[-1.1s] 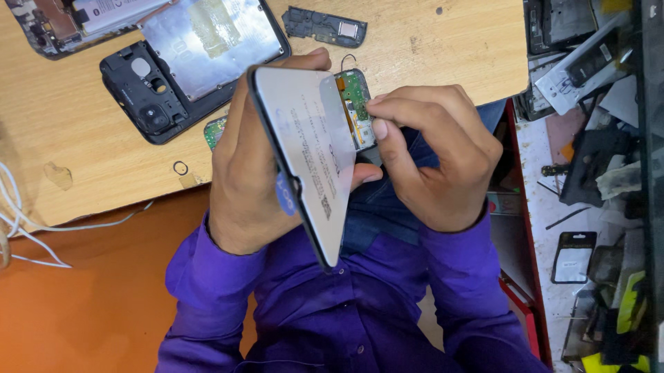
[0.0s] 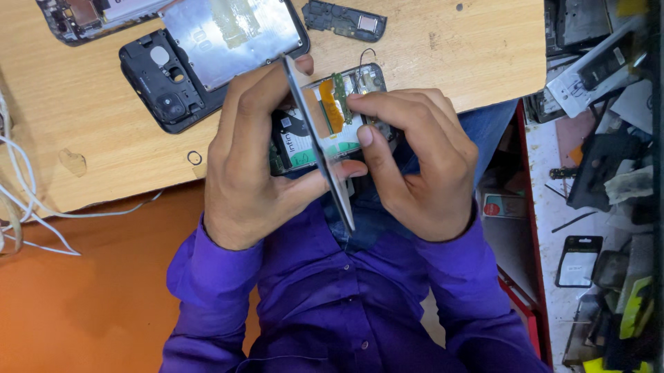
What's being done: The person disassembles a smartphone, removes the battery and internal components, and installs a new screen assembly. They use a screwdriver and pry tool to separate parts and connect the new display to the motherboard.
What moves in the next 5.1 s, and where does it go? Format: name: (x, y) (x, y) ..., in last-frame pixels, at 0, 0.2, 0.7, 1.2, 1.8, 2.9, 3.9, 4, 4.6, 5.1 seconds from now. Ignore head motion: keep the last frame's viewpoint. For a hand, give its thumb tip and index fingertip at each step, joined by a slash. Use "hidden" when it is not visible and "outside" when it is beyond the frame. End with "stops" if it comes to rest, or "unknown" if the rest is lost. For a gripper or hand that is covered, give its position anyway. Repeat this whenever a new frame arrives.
black replacement LCD screen: (319, 145) (318, 141) (435, 78) (432, 79) (383, 167) (210, 251) (147, 262) (136, 271) (100, 287) (105, 280)
open phone chassis with battery and green board: (306, 126) (308, 125) (326, 148) (315, 140) (308, 202) (249, 283) (243, 300) (234, 280) (165, 201) (111, 165)
left hand: (362, 168)/(298, 66) (361, 171)/(298, 68) (376, 162)/(333, 50) (341, 180)/(297, 69) (333, 233)/(234, 158) (224, 359)/(130, 302) (134, 330)/(131, 239) (139, 314)/(129, 238) (130, 276)/(120, 234) (142, 267)/(138, 229)
right hand: (362, 126)/(359, 103) (365, 123)/(354, 106) (416, 157)/(428, 106) (402, 125)/(428, 97) (369, 211)/(414, 154) (233, 295)/(216, 230) (199, 278)/(144, 217) (161, 290)/(108, 239) (61, 287)/(11, 286) (117, 287)/(18, 281)

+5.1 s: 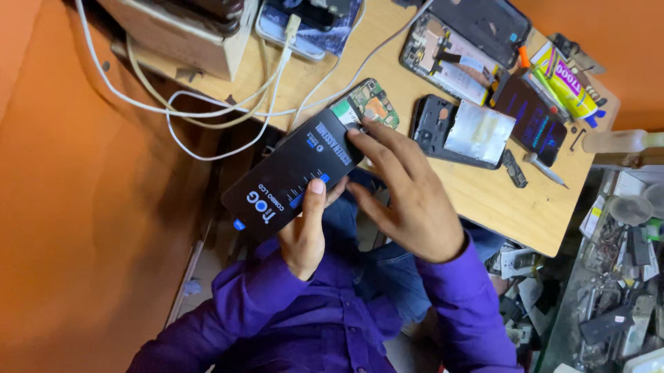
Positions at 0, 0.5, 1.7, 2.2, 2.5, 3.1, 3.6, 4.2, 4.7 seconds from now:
black replacement LCD screen: (293, 174) (299, 152) (378, 119) (425, 80) (422, 65) (428, 89) (419, 102) (436, 91) (395, 83)
open phone chassis with battery and green board: (355, 114) (350, 80) (338, 96) (344, 96) (348, 89) (379, 109) stops
thin off-white charging cable: (322, 100) (322, 100) (322, 100) (322, 100) (322, 100) (322, 100) (318, 154) (309, 141) (305, 128)
left hand: (315, 187)/(317, 159) (324, 164)/(330, 164) (339, 167)/(320, 146) (346, 148)/(339, 137) (348, 145)/(344, 131) (363, 151)/(354, 115) (295, 176)/(288, 163) (288, 151)/(280, 146) (289, 192)/(287, 189)
right hand: (357, 191)/(356, 138) (361, 161)/(348, 105) (366, 116)/(362, 87) (400, 94)/(394, 79) (402, 85)/(398, 74) (417, 85)/(412, 50) (445, 92)/(425, 72) (435, 91)/(441, 62) (438, 96)/(416, 54)

